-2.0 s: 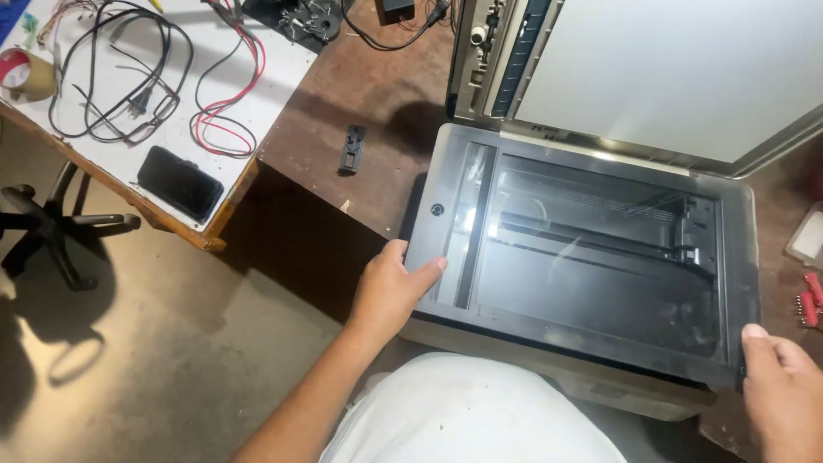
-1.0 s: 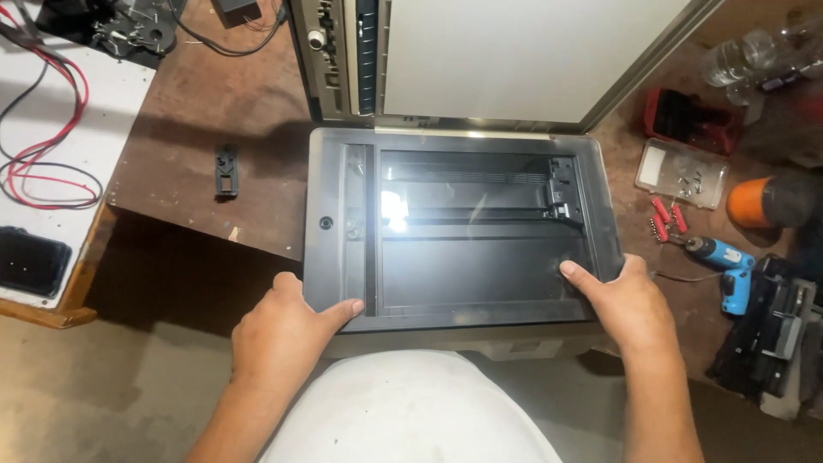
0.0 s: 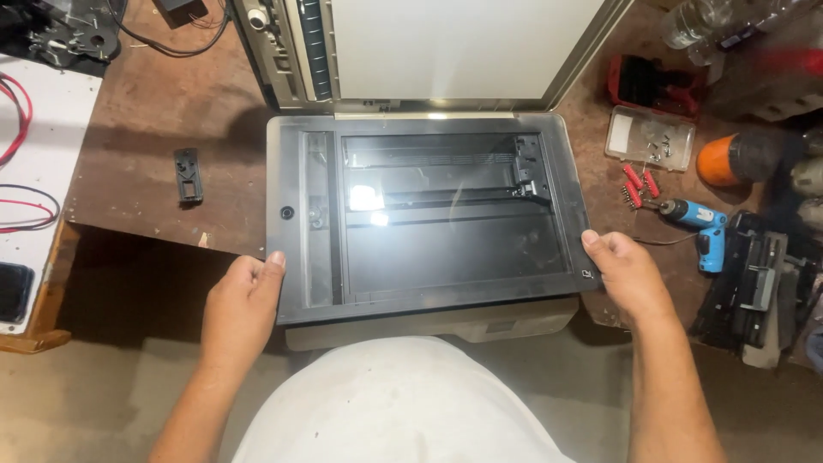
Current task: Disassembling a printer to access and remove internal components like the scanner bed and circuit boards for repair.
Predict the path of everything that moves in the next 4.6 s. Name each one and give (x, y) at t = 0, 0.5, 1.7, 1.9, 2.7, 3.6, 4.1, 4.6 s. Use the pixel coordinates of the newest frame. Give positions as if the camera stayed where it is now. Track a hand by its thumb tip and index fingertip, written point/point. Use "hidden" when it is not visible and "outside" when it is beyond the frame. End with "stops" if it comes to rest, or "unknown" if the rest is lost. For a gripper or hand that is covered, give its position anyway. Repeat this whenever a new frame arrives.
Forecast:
scanner bed with glass top and black underside: (427, 212) (429, 216) (428, 214) (431, 214) (432, 216) (457, 216) (460, 191) (460, 139)
left hand: (275, 257)/(264, 298) (308, 255)/(292, 261) (290, 275)/(296, 276) (286, 275)/(300, 279) (277, 273)/(290, 274) (300, 314)/(305, 284) (284, 294)/(280, 256) (219, 195)/(242, 140)
right hand: (587, 233)/(604, 266) (566, 236)/(570, 254) (594, 296)/(584, 260) (595, 294)/(580, 257) (584, 308)/(575, 296) (602, 272)/(576, 262) (638, 252)/(605, 262) (628, 213)/(624, 172)

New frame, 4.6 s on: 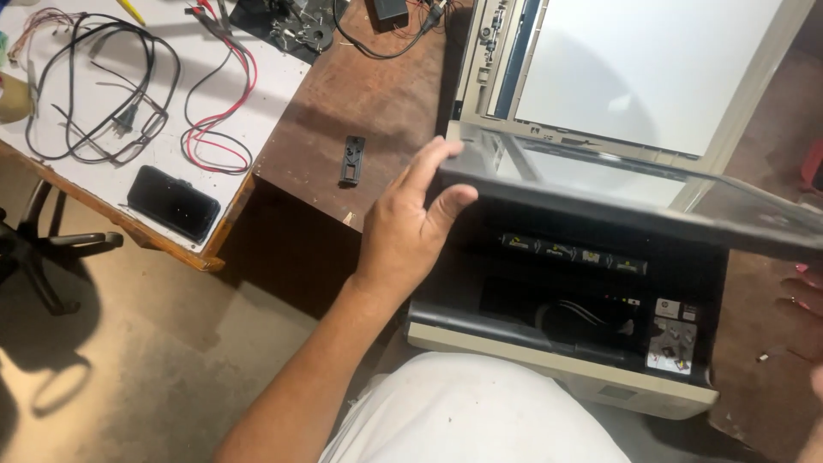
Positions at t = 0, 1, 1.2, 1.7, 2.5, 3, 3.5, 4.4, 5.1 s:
scanner bed with glass top and black underside: (637, 190) (661, 138) (655, 137) (620, 123) (560, 145) (562, 154) (553, 160) (534, 156) (569, 99)
left hand: (463, 199)/(462, 150) (490, 96)/(465, 69) (482, 105)/(467, 77) (481, 106)/(462, 59) (448, 171)/(439, 146) (447, 176)/(437, 150) (506, 183)/(433, 133) (510, 188)/(435, 144) (514, 197)/(446, 161)
right hand: (798, 316)/(803, 269) (789, 278)/(813, 264) (730, 343)/(731, 342) (583, 152)/(678, 79) (527, 148)/(586, 126) (545, 153)/(609, 136) (537, 172)/(589, 136) (446, 104)/(516, 167) (455, 19)/(504, 64)

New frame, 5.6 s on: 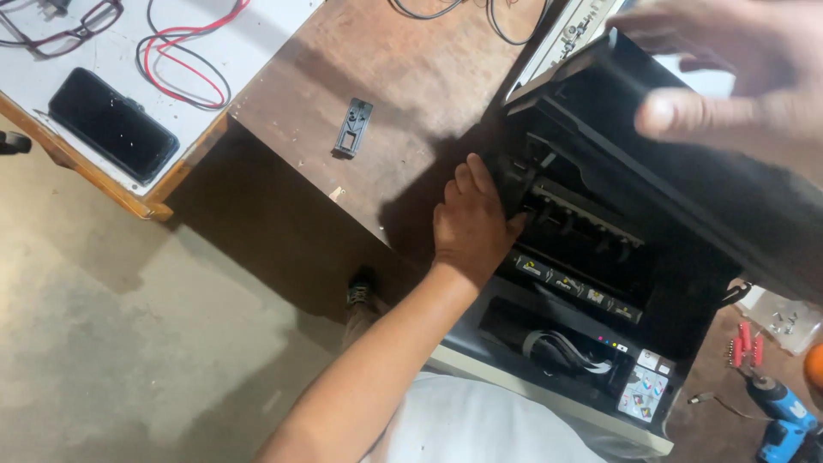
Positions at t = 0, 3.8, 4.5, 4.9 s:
red-handled pointed tool: hidden hidden (662, 327) (723, 333)
left hand: (526, 218)/(470, 155) (512, 215)/(516, 177) (542, 327)/(542, 296) (598, 348)/(597, 328)
right hand: (630, 120)/(608, 13) outside (675, 355)/(673, 354) (736, 357)/(727, 355)

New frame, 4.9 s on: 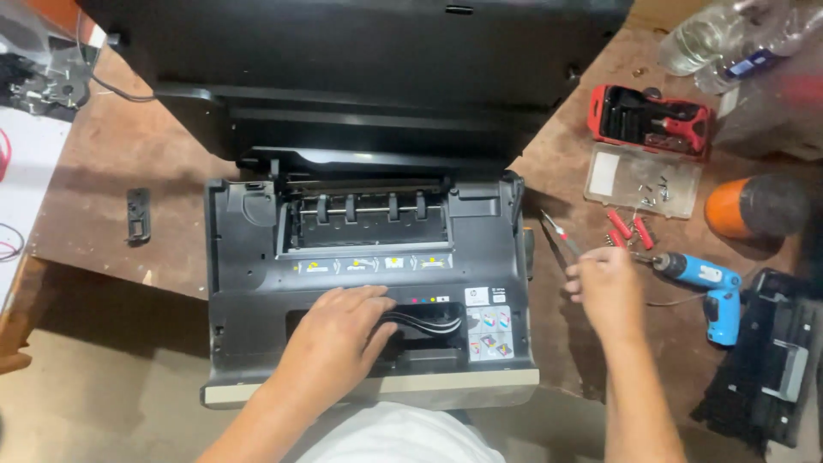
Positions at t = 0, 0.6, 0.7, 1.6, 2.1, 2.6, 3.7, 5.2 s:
red-handled pointed tool: (566, 242) (494, 181) (492, 181) (477, 179) (476, 176) (476, 165) (460, 173) (469, 179)
left hand: (392, 324)/(392, 302) (461, 283)/(456, 243) (461, 283)/(455, 242) stops
right hand: (590, 260)/(588, 260) (491, 177)/(510, 181) (489, 177)/(509, 180) (475, 178)/(501, 178) (478, 176)/(520, 180) (470, 168)/(516, 165) (468, 168)/(501, 167) (480, 173)/(494, 148)

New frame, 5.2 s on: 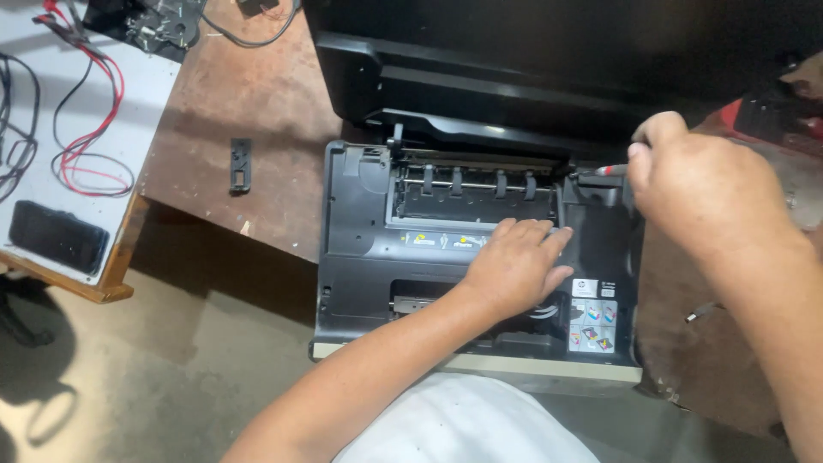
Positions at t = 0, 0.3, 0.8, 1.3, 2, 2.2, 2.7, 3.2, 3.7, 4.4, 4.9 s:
red-handled pointed tool: (617, 170) (640, 180) (664, 293) (654, 292) (640, 292) stops
left hand: (570, 270)/(565, 229) (571, 202)/(566, 189) (614, 192)/(595, 189) (660, 290)/(643, 293) (372, 315)/(380, 296) (333, 312)/(342, 297) (361, 299)/(370, 287) (361, 304)/(370, 293) (348, 275)/(322, 250) (329, 243)/(319, 243) (540, 187)/(557, 159)
right hand: (633, 165)/(647, 139) (671, 204)/(650, 182) (676, 316)/(690, 305) (649, 286)/(654, 281) (713, 205)/(700, 211) (662, 204)/(662, 199) (658, 237)/(667, 234) (649, 248)/(665, 226) (644, 235)/(658, 238) (646, 239)/(658, 254) (638, 241)/(657, 262)

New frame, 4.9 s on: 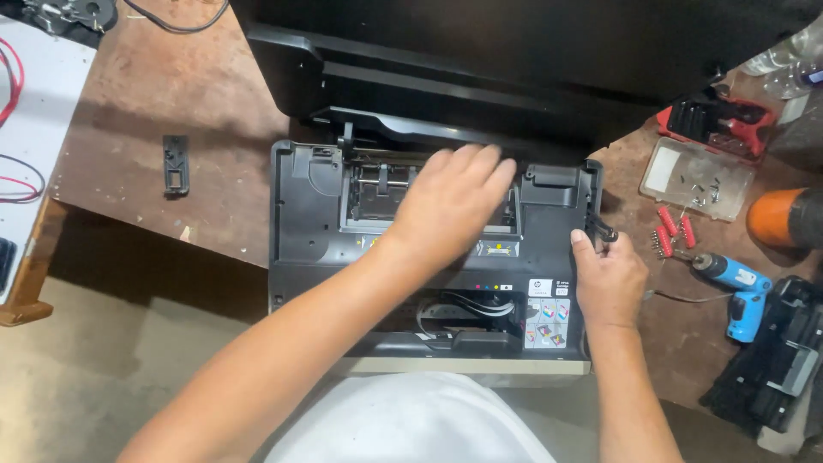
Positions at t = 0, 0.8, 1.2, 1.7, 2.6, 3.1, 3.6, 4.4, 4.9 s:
dark gray printer top cover: (435, 268) (438, 275) (440, 268) (438, 274) (434, 273) (436, 273) (435, 272) (444, 273) (446, 281)
left hand: (490, 187)/(506, 160) (465, 252)/(442, 233) (468, 245)/(438, 238) (465, 247)/(429, 239) (469, 244)/(439, 236) (472, 245)/(440, 236) (470, 247)/(440, 240) (299, 245)/(289, 220) (272, 338)/(278, 302)
right hand: (584, 235)/(601, 255) (599, 236)/(610, 256) (610, 266)/(598, 273) (582, 356)/(571, 354) (539, 313)/(572, 327) (534, 301)/(580, 296) (549, 298)/(576, 304) (568, 300)/(596, 279) (418, 290)/(399, 228)

